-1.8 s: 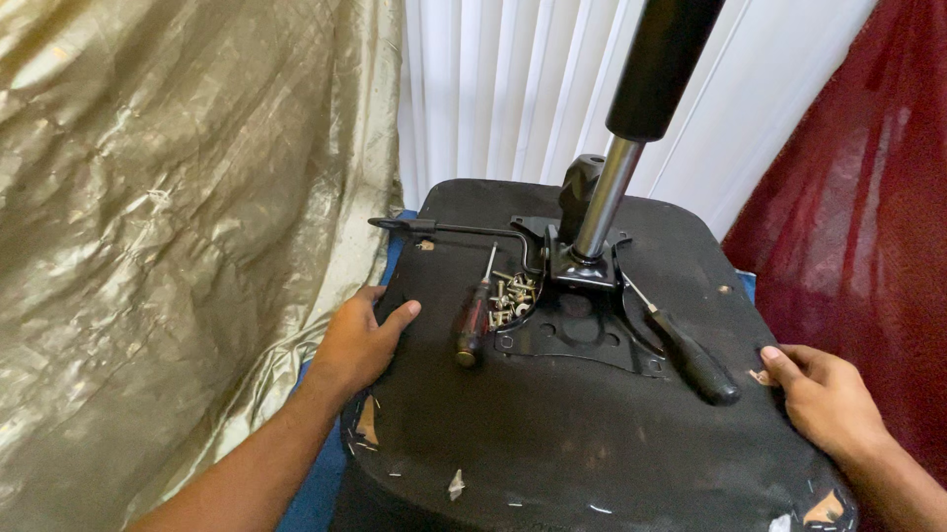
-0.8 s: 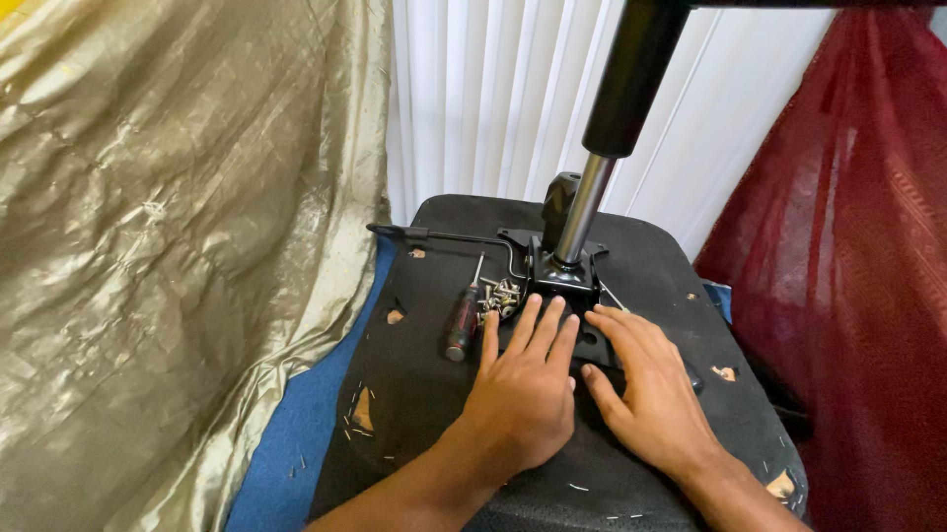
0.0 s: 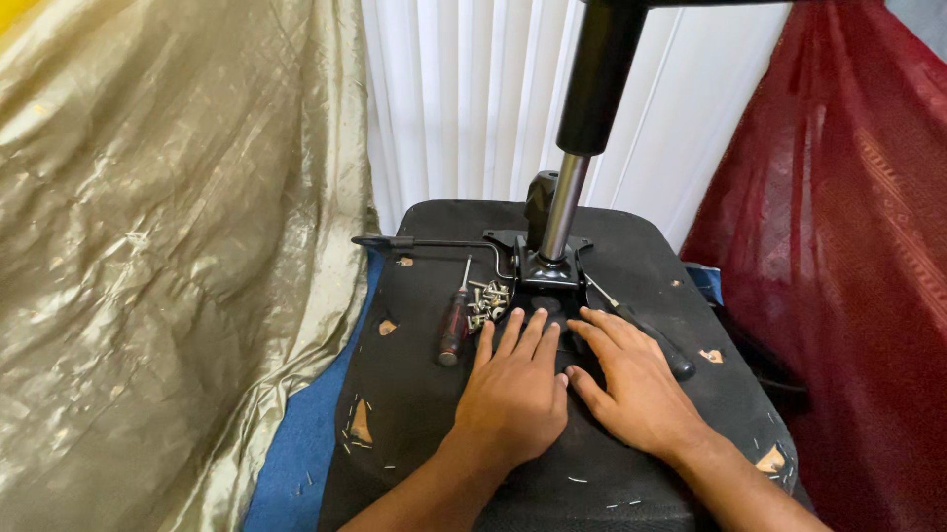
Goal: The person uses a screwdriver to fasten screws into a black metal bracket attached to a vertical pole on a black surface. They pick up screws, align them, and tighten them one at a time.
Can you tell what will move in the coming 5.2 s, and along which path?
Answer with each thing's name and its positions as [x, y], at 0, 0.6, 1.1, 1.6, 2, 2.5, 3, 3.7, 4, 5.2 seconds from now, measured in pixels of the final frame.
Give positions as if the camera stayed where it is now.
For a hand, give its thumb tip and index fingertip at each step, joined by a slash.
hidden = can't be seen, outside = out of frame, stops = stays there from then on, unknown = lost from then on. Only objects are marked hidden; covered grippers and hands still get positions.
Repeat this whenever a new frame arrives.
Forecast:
black-handled screwdriver: [638, 324] [638, 324] [638, 324] [629, 318] [651, 321] [660, 290] [613, 287] [619, 286] stops
red and black screwdriver: [456, 315] [456, 315] [456, 315] [456, 315] [456, 315] [456, 315] [446, 300] [426, 297] stops
left hand: [559, 376]/[549, 324] [556, 374]/[539, 321] [554, 377]/[538, 324] [555, 376]/[538, 322] [571, 383]/[565, 332] [482, 320]/[463, 287] [445, 319]/[443, 298] [503, 320]/[505, 311] [498, 328]/[504, 313] [492, 338]/[489, 291]
right hand: [575, 373]/[576, 322] [573, 370]/[577, 319] [593, 362]/[592, 333] [631, 359]/[630, 326] [676, 350]/[680, 326] [643, 329]/[650, 331] [606, 343]/[619, 330] [617, 345]/[622, 331] [623, 351]/[623, 330] [629, 354]/[624, 326]

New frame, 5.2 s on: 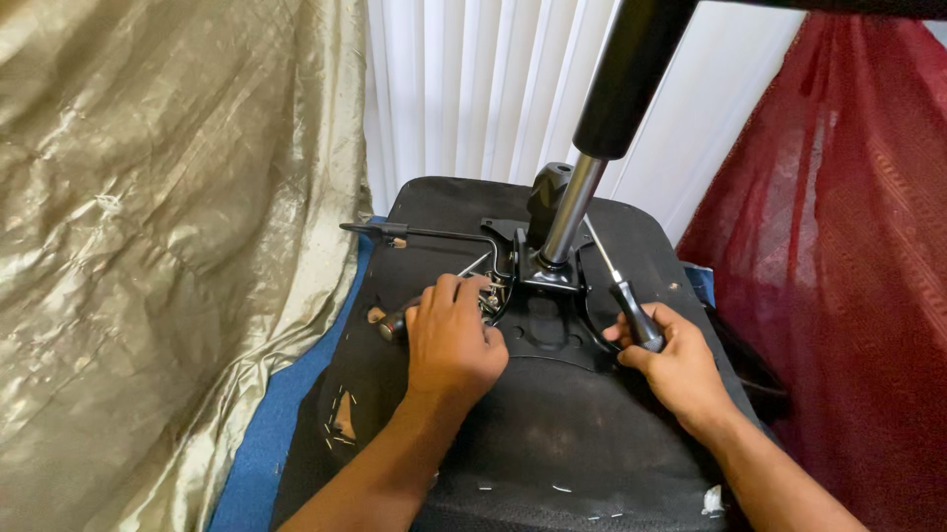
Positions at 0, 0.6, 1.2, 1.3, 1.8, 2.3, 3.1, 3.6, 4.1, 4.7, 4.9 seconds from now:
black-handled screwdriver: [623, 296] [643, 286] [640, 290] [639, 293] [601, 344] [610, 356] [638, 383] stops
silver screw: hidden hidden hidden [491, 290] [514, 326] [514, 326] [514, 326] [512, 336] [528, 335] [545, 332] [550, 342]
left hand: [483, 333]/[482, 284] [466, 312]/[472, 311] [479, 299]/[491, 300] [481, 295]/[477, 299] [474, 309]/[485, 306] [475, 307]/[480, 303] [479, 308]/[472, 300] [481, 306]/[477, 306] [492, 285]/[489, 284] [541, 317]/[541, 315] [535, 327]/[540, 313]
right hand: [623, 356]/[619, 327] [636, 345]/[634, 316] [633, 347]/[628, 319] [631, 346]/[628, 321] [610, 368]/[615, 349] [625, 383]/[631, 359] [521, 345]/[514, 322] [523, 347]/[518, 337] [512, 335]/[505, 326] [549, 342]/[560, 335] [552, 353]/[551, 336]

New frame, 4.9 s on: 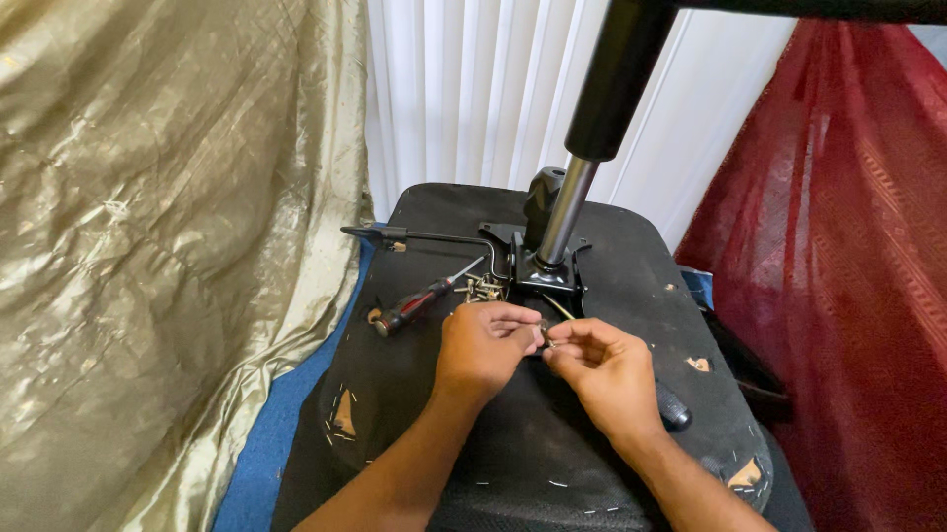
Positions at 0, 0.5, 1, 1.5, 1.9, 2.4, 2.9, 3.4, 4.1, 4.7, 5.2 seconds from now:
black-handled screwdriver: [618, 362] [618, 362] [618, 362] [623, 362] [661, 320] [746, 270] [755, 267] [756, 266] [746, 265] [718, 269] [709, 270]
silver screw: [550, 343] [542, 339] [548, 339] [556, 325] [566, 328] [611, 358] stops
small metal washer: [539, 330] [538, 337] [548, 334] [559, 332] [567, 330] [588, 345] [612, 361] [612, 360] [613, 362] [615, 363] hidden
left hand: [535, 327]/[539, 314] [532, 334]/[536, 324] [550, 352]/[547, 334] [555, 332]/[560, 323] [568, 330]/[570, 315] [607, 355]/[614, 347] [610, 361]/[607, 351] [604, 353]/[612, 346] [621, 366]/[610, 359] [615, 363]/[615, 353] [621, 369]/[613, 355]
right hand: [552, 353]/[551, 336] [550, 349]/[546, 336] [553, 347]/[553, 337] [609, 391]/[619, 348] [664, 345]/[687, 316] [757, 262]/[791, 233] [758, 256]/[796, 227] [759, 254]/[796, 222] [752, 259]/[800, 199] [732, 259]/[777, 182] [727, 259]/[769, 181]

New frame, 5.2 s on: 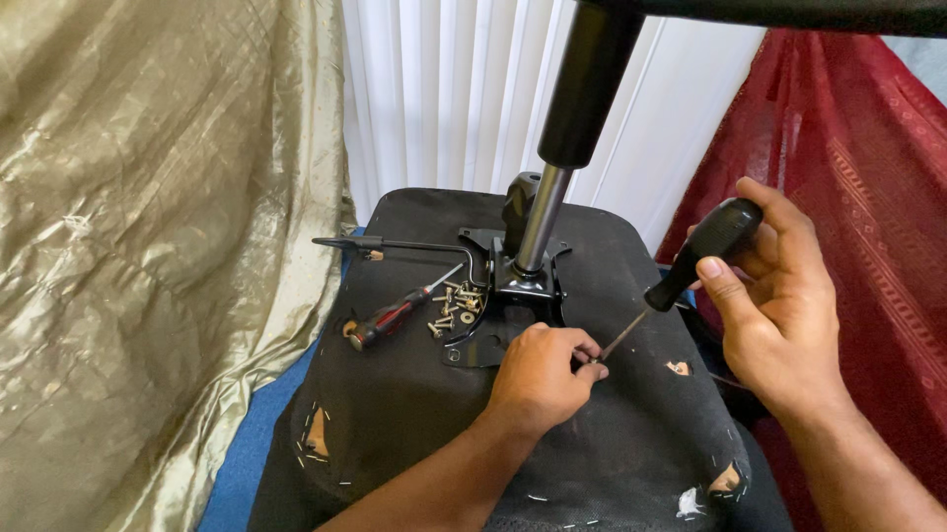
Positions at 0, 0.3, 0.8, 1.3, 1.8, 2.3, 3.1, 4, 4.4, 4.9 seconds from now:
black-handled screwdriver: [675, 282] [672, 281] [671, 280] [666, 280] [665, 278] [656, 271] [664, 278] [666, 278] [662, 279] [660, 285]
right hand: [704, 263]/[743, 185] [699, 262]/[738, 184] [700, 261]/[737, 185] [695, 261]/[730, 185] [685, 261]/[725, 181] [683, 245]/[698, 178] [668, 233]/[687, 191] [686, 235]/[696, 181] [680, 248]/[693, 185] [683, 247]/[690, 192]

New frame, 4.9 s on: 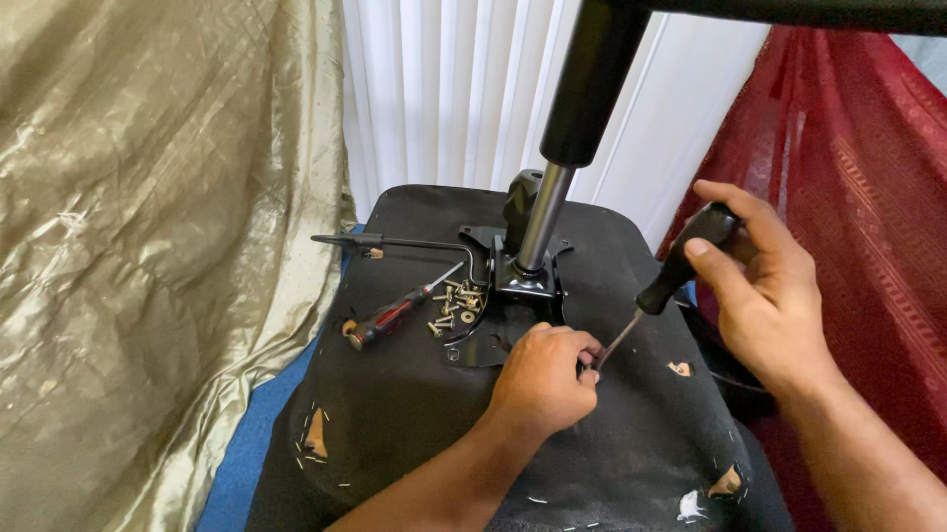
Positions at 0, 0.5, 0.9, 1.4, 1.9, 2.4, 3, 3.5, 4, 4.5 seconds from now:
right hand: [688, 247]/[695, 191] [666, 249]/[678, 198] [682, 253]/[676, 187] [670, 239]/[670, 183] [664, 233]/[670, 180] [683, 235]/[677, 184] [699, 234]/[690, 189] [675, 231]/[692, 194] [665, 242]/[683, 200] [671, 242]/[670, 199]

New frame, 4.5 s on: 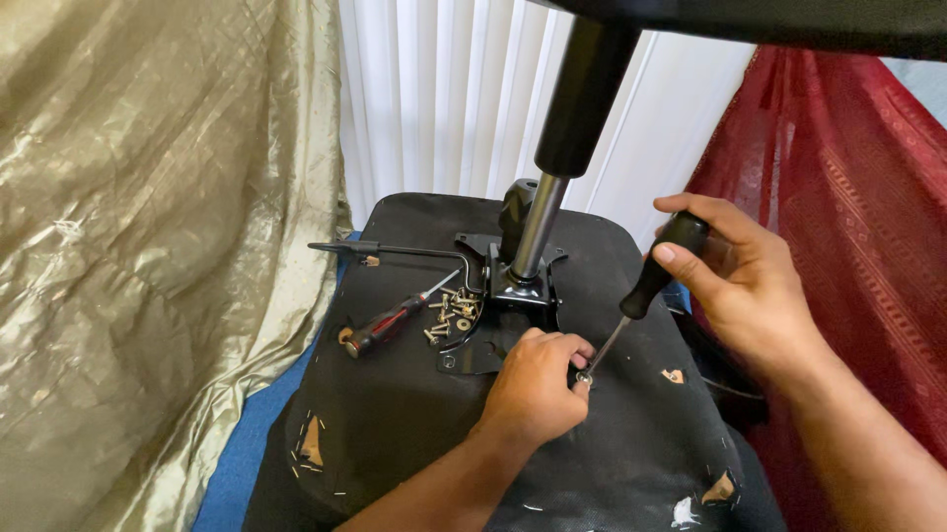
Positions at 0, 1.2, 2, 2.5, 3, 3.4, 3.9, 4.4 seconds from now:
left hand: [581, 382]/[588, 358] [578, 380]/[589, 366] [582, 379]/[589, 361] [585, 380]/[588, 364] [587, 380]/[590, 367] [584, 381]/[588, 369] [584, 381]/[588, 370] [564, 364]/[584, 356]
right hand: [661, 249]/[660, 207] [686, 253]/[676, 194] [657, 241]/[658, 198] [650, 231]/[635, 186] [647, 235]/[653, 207] [662, 235]/[662, 205] [680, 242]/[661, 197] [680, 239]/[665, 200]

